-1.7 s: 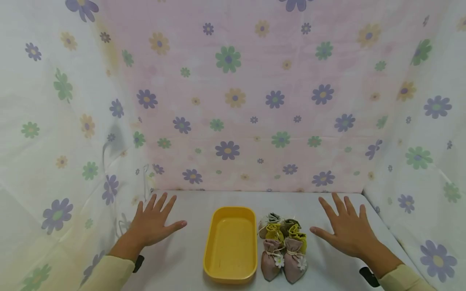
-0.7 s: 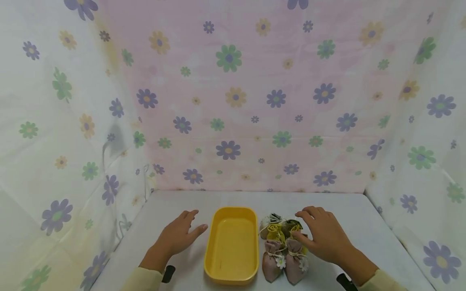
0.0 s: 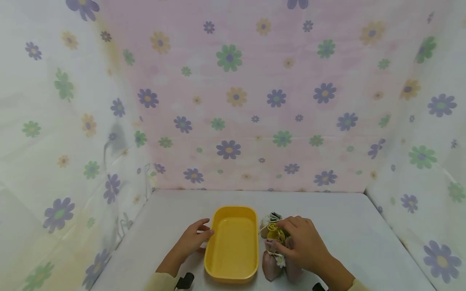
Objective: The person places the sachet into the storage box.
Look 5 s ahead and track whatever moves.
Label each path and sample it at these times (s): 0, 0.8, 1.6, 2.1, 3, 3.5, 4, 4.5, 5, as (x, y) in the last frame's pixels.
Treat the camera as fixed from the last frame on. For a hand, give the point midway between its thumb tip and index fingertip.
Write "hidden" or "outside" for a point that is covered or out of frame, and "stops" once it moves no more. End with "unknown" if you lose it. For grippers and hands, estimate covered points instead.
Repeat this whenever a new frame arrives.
pink drawstring sachet with white flower: (272, 263) (272, 263) (271, 261) (267, 260) (264, 248) (256, 239) (248, 234) (242, 230) (233, 227)
right hand: (268, 235) (267, 241) (264, 245) (263, 244) (260, 231) (254, 224) (244, 217) (236, 214) (227, 211)

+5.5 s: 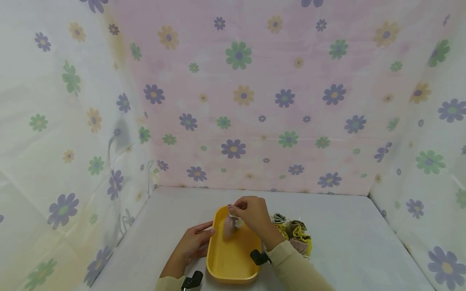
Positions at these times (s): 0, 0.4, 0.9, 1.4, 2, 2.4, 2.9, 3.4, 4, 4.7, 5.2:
right hand: (225, 209) (222, 209) (220, 212) (220, 212) (224, 213) (228, 214) (238, 218) (248, 226) (264, 235) (283, 244) (293, 248)

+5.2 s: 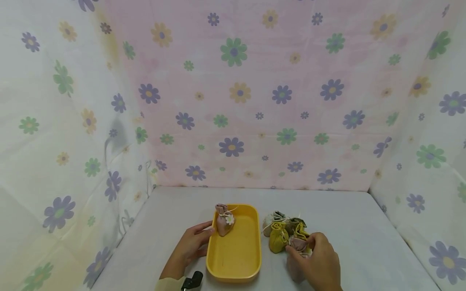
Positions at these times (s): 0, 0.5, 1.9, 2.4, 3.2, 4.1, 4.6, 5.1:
pink drawstring sachet with white flower: (295, 263) (295, 264) (297, 275) (288, 269) (281, 261) (268, 243) (263, 236) (255, 227)
right hand: (293, 246) (294, 245) (288, 246) (284, 244) (279, 235) (266, 220) (257, 213) (250, 207)

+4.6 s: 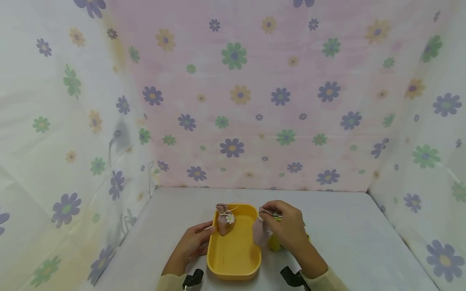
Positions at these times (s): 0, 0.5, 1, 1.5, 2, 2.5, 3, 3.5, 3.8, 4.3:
pink drawstring sachet with white flower: (261, 230) (254, 222) (250, 220) (245, 219) (243, 220) stops
right hand: (256, 211) (249, 205) (245, 202) (238, 203) (238, 202) (239, 204) (237, 206) (238, 207) (241, 207) (245, 207)

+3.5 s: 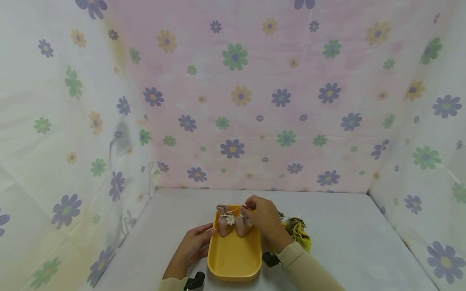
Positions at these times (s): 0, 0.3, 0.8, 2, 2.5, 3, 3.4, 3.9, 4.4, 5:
right hand: (238, 208) (241, 208) (245, 208) (274, 218) (274, 225) (272, 227) (273, 227) (274, 228) (274, 228) (272, 224)

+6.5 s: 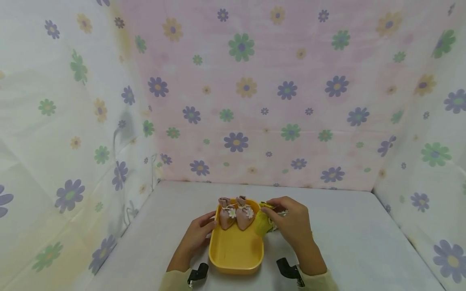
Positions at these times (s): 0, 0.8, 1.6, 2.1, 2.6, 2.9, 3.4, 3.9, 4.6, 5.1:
yellow drawstring sachet: (264, 221) (240, 220) (233, 227) stops
right hand: (259, 207) (235, 207) (227, 212) (226, 215) (223, 215) (223, 215) (233, 217) (255, 217) (289, 213) (299, 221)

